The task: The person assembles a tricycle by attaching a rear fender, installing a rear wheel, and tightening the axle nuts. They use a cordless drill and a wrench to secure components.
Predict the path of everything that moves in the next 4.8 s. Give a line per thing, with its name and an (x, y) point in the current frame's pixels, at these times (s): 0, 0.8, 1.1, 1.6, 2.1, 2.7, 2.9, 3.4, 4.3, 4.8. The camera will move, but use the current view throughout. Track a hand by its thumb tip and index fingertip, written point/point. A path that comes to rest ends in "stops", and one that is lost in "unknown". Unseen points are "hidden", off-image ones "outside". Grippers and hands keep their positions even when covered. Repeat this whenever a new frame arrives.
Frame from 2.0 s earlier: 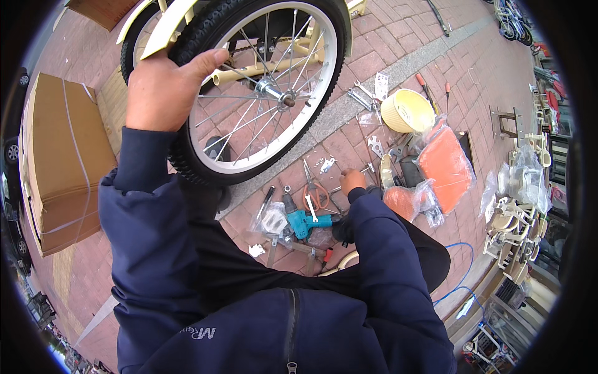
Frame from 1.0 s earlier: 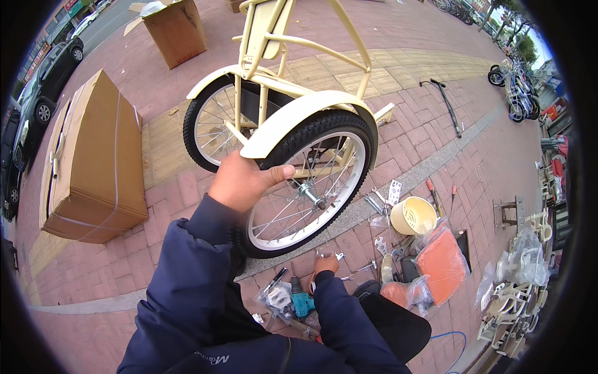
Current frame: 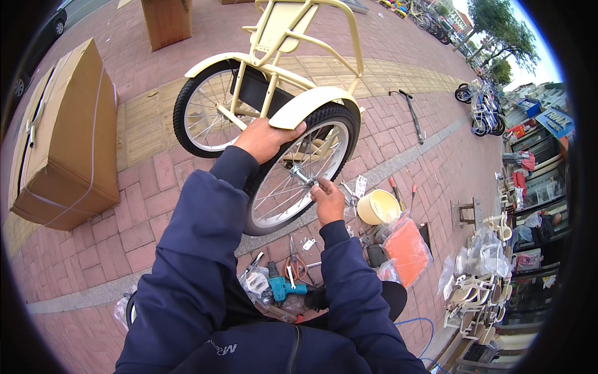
cream tricycle frame with wheels: (276, 108) (285, 102) (302, 97) (301, 95) (300, 95) (293, 94) (293, 94) (293, 95) (300, 143) (309, 131)
left hand: (305, 130)/(296, 122) (296, 125)/(285, 132) (289, 122)/(279, 136) (289, 122)/(279, 137) (291, 123)/(281, 136) (294, 124)/(281, 135) (295, 124)/(282, 135) (295, 121)/(282, 135) (285, 113)/(274, 121) (279, 110)/(269, 125)
right hand: (314, 186)/(317, 179) (310, 184)/(310, 189) (314, 178)/(308, 193) (308, 179)/(305, 195) (309, 178)/(309, 191) (308, 181)/(308, 193) (304, 183)/(305, 192) (305, 180)/(305, 192) (302, 270)/(306, 272) (358, 237)/(363, 241)

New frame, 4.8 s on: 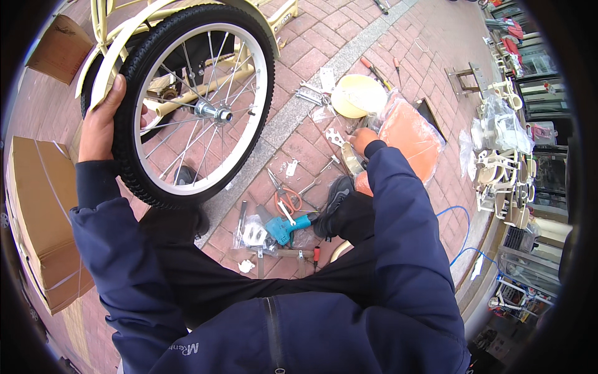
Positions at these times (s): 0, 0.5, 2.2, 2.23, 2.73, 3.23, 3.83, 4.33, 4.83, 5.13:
cream tricycle frame with wheels: (182, 61) (198, 62) (141, 54) (138, 55) (131, 56) (132, 59) (132, 53) stops
large adjustable wrench: hidden (358, 139) (314, 137) (320, 135) (296, 174) (288, 147) (277, 149) (281, 137) (273, 137) (272, 138)
left hand: (121, 73)/(136, 89) (90, 100)/(116, 107) (144, 73)/(154, 84) (146, 71)/(156, 83) (155, 64)/(160, 66) (151, 66)/(157, 74) (152, 68)/(155, 79) (146, 67)/(158, 83) (152, 69)/(157, 77) (153, 69)/(158, 78)
right hand: (347, 139)/(356, 141) (347, 147)/(359, 144) (322, 133)/(309, 123) (335, 134)/(317, 120) (282, 179)/(287, 163) (279, 120)/(277, 145) (257, 132)/(258, 135) (261, 124)/(262, 127) (255, 127)/(256, 129) (254, 126)/(256, 131)

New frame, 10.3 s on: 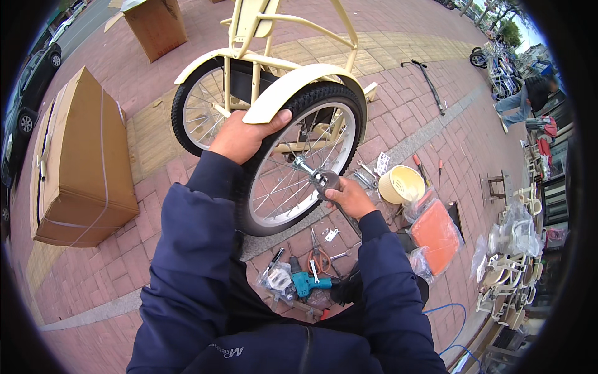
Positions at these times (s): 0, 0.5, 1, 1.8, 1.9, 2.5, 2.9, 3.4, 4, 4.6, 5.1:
cream tricycle frame with wheels: (273, 84) (275, 85) (279, 84) (272, 86) (271, 88) (270, 88) (270, 87) (278, 88) (281, 85) (264, 94) (261, 91)
large adjustable wrench: (339, 203) (342, 198) (331, 201) (311, 223) (331, 213) (358, 160) (353, 162) (343, 176) (307, 217) (294, 226) (272, 190)
left hand: (287, 114)/(278, 124) (285, 115)/(278, 124) (286, 114)/(275, 127) (281, 115)/(274, 120) (283, 120)/(276, 122) (280, 152)/(266, 133) (275, 151)/(270, 136) (274, 155)/(270, 133) (274, 150)/(268, 133) (284, 146)/(276, 135) (288, 147)/(283, 132)
right hand: (325, 193)/(325, 190) (331, 193)/(325, 188) (324, 191)/(322, 197) (330, 196)/(312, 208) (328, 191)/(321, 207) (335, 177)/(350, 167) (347, 168)/(367, 158) (341, 176)/(358, 174) (321, 206)/(301, 229) (253, 272)/(280, 234) (262, 200)/(275, 197)

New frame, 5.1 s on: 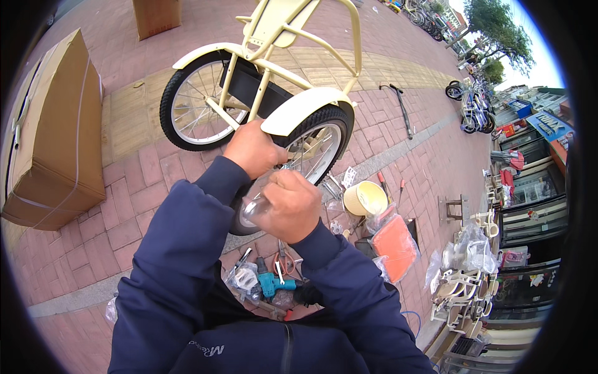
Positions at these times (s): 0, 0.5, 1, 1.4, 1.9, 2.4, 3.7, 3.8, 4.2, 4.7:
cream tricycle frame with wheels: (266, 95) (275, 93) (281, 94) (272, 96) (268, 99) (273, 95) (272, 114) (269, 124) (271, 148) (283, 148)
large adjustable wrench: (266, 192) (334, 166) (288, 212) (277, 228) (332, 163) (336, 163) (350, 216) (356, 217) (353, 231) (356, 226)
small steel axle nut: (299, 184) (298, 184) (288, 187) (300, 182) (297, 188) (300, 181) (300, 216) (300, 216) hidden hidden
left hand: (283, 153)/(278, 138) (277, 156)/(273, 138) (273, 152)/(265, 135) (278, 152)/(270, 140) (288, 156)/(282, 142) (278, 152)/(274, 136) (279, 210)/(275, 185) (284, 224)/(273, 197) (271, 272)/(265, 243) (229, 75)/(220, 70)
right hand: (255, 200)/(270, 198) (368, 133)/(381, 137) (295, 222)/(284, 234) (237, 268)/(255, 254) (345, 131)/(349, 139) (316, 183)/(330, 167) (339, 215)/(352, 220) (351, 214)/(356, 227) (352, 213)/(351, 220) (364, 206)/(345, 206)

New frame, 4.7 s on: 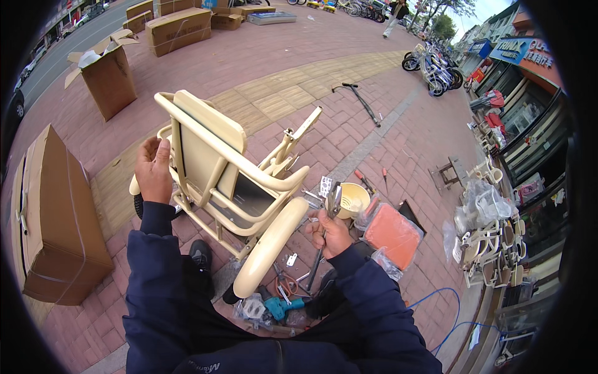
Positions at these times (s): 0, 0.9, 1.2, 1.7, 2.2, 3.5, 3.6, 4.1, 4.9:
cream tricycle frame with wheels: (229, 182) (229, 178) (224, 174) (204, 168) (211, 158) (239, 159) (241, 159) (266, 170) (274, 173)
large adjustable wrench: (324, 229) (328, 198) (328, 154) (301, 114) (313, 98) (323, 84) (323, 86) (345, 244) (343, 238)
left hand: (163, 140)/(160, 137) (172, 120)/(172, 129) (144, 125)/(144, 136) (132, 149)/(135, 152) (170, 124)/(184, 120) (205, 196)/(228, 204) (211, 196)/(235, 205) (304, 211)/(312, 235) (245, 200)/(245, 191)
right hand: (324, 208)/(309, 215) (323, 164)/(321, 170) (322, 120)/(318, 125) (287, 85)/(277, 92) (290, 74)/(298, 85) (304, 58)/(313, 65) (305, 62)/(312, 70) (335, 235)/(336, 230) (320, 241)/(333, 230)

